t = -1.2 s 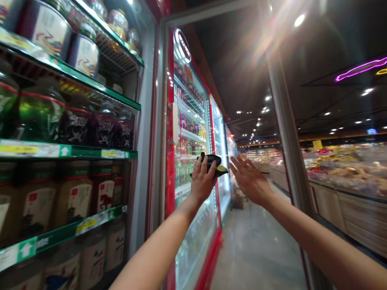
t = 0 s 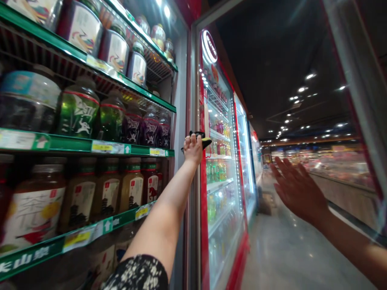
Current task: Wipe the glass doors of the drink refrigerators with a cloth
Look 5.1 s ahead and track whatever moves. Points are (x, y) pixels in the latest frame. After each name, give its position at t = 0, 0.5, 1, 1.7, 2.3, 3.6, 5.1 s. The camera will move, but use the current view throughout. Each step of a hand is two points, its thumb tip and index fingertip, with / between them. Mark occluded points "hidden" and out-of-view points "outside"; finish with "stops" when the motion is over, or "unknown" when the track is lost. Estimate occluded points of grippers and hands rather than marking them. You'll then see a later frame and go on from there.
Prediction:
black and yellow cloth: (198, 142) (198, 185) (200, 164) (220, 174) (231, 175) (226, 157) (265, 142)
left hand: (199, 146)/(201, 138) (197, 191)/(201, 180) (201, 169)/(200, 159) (222, 180)/(223, 168) (233, 182)/(236, 171) (231, 164)/(225, 153) (269, 149)/(265, 136)
right hand: (274, 185)/(271, 165) (274, 186)/(270, 166) (275, 186)/(271, 167) (274, 184)/(272, 164) (274, 184)/(272, 166) (278, 181)/(272, 162) (351, 194)/(316, 183)

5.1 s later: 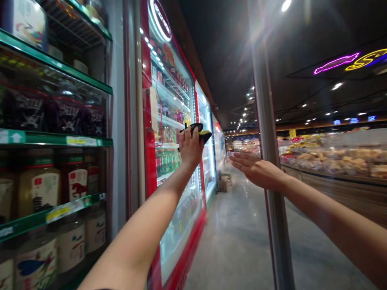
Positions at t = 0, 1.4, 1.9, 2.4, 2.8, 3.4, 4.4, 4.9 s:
black and yellow cloth: (198, 134) (252, 163) (255, 163) (254, 177) (219, 165) (221, 178) (195, 179) (189, 182)
glass refrigerator door: (203, 161) (204, 165) (207, 163) (204, 167) (204, 167) (204, 170) (208, 169) (208, 168)
left hand: (201, 140)/(198, 128) (250, 172)/(258, 163) (257, 174)/(264, 164) (255, 184)/(263, 176) (224, 173)/(225, 160) (221, 185)/(227, 174) (199, 189)/(199, 174) (190, 191)/(194, 178)
right hand: (246, 170)/(228, 165) (279, 174)/(266, 171) (290, 166)/(276, 165) (283, 168)/(269, 167) (270, 178)/(259, 177) (258, 175)/(241, 167) (218, 187)/(211, 170) (206, 197)/(198, 181)

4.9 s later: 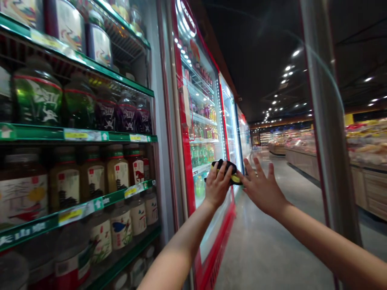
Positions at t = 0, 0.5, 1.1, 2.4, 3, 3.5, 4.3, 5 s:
black and yellow cloth: (226, 171) (215, 171) (207, 167) (217, 175) (241, 194) (247, 178) (266, 215) (291, 217)
glass refrigerator door: (245, 157) (244, 156) (240, 157) (245, 160) (243, 160) (240, 156) (237, 159) (239, 157)
left hand: (227, 180)/(231, 167) (220, 179)/(219, 166) (209, 176)/(212, 164) (221, 185)/(220, 172) (239, 200)/(246, 191) (249, 187)/(252, 175) (264, 220)/(278, 221) (291, 223)/(305, 221)
right hand: (244, 186)/(236, 170) (241, 190)/(235, 172) (242, 189)/(235, 172) (244, 187)/(237, 169) (273, 190)/(257, 180) (292, 193)/(267, 185) (311, 201)/(293, 196) (331, 205)/(317, 201)

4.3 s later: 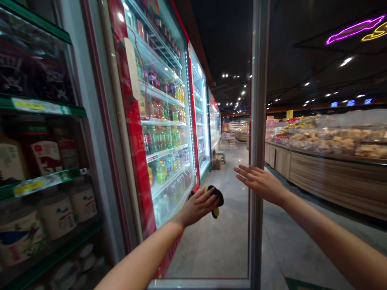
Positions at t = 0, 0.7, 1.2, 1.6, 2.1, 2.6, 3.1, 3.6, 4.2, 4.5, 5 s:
black and yellow cloth: (212, 198) (232, 197) (245, 174) (262, 163) (261, 154) (245, 143) (239, 160) (217, 171) (216, 201) (182, 180) (166, 189)
glass refrigerator door: (190, 145) (192, 143) (191, 141) (197, 136) (202, 133) (197, 138) (193, 139) (191, 140) (194, 146) (194, 145) (197, 147)
left hand: (210, 203)/(221, 202) (232, 202)/(242, 199) (245, 181)/(252, 174) (260, 168)/(270, 164) (262, 165)/(269, 158) (248, 154)/(251, 139) (239, 172)/(246, 161) (220, 182)/(223, 170) (214, 205)/(221, 196) (190, 189)/(187, 174) (176, 195)/(169, 182)
right hand: (248, 181)/(236, 178) (260, 183)/(252, 181) (278, 179)/(266, 176) (292, 168)/(277, 163) (297, 171)/(282, 164) (295, 174)/(280, 169) (272, 168)/(257, 162) (254, 178)/(240, 164) (245, 185)/(231, 171) (237, 191)/(224, 176) (226, 196)/(214, 184)

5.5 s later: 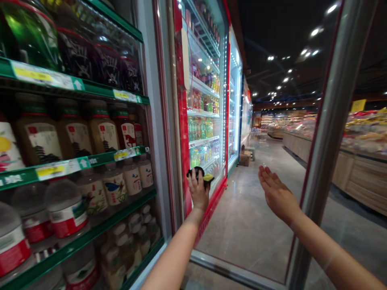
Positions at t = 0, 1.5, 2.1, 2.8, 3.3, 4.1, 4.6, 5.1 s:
black and yellow cloth: (200, 176) (177, 154) (182, 187) (190, 171) (206, 166) (235, 197) (248, 199) (266, 191)
glass refrigerator door: (242, 137) (237, 141) (239, 143) (240, 144) (241, 144) (239, 140) (233, 137) (232, 135)
left hand: (205, 181)/(201, 169) (181, 158)/(179, 148) (184, 192)/(183, 181) (196, 176)/(190, 167) (210, 174)/(207, 162) (233, 200)/(244, 197) (244, 203)/(258, 201) (262, 197)/(277, 194)
right hand: (269, 188)/(258, 170) (251, 195)/(243, 176) (250, 191)/(244, 173) (249, 190)/(244, 173) (249, 186)/(245, 172) (278, 195)/(271, 179) (287, 199)/(275, 181) (300, 204)/(285, 186)

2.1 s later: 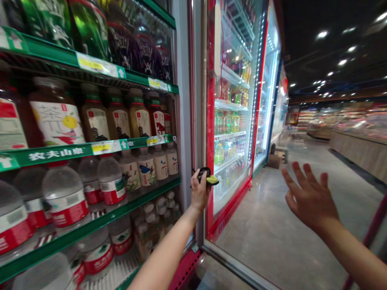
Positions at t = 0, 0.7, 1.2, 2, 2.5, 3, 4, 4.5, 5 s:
black and yellow cloth: (205, 177) (215, 161) (232, 157) (266, 197) (284, 201) (312, 196) (339, 226) (333, 229) (331, 234)
glass refrigerator door: (278, 133) (280, 133) (281, 134) (277, 130) (268, 126) (269, 123) (279, 126) (273, 130) (278, 136)
left hand: (207, 183)/(206, 171) (220, 168)/(215, 157) (237, 166)/(234, 153) (263, 200)/(279, 198) (278, 205)/(298, 207) (306, 202)/(331, 203) (344, 236)/(358, 234) (338, 239)/(351, 238) (340, 244)/(350, 244)
right hand: (288, 192)/(282, 169) (288, 191)/(285, 169) (288, 186)/(285, 168) (332, 204)/(324, 181) (346, 211)/(330, 185) (371, 222)/(347, 194) outside outside/(384, 225) (368, 248)/(361, 225)

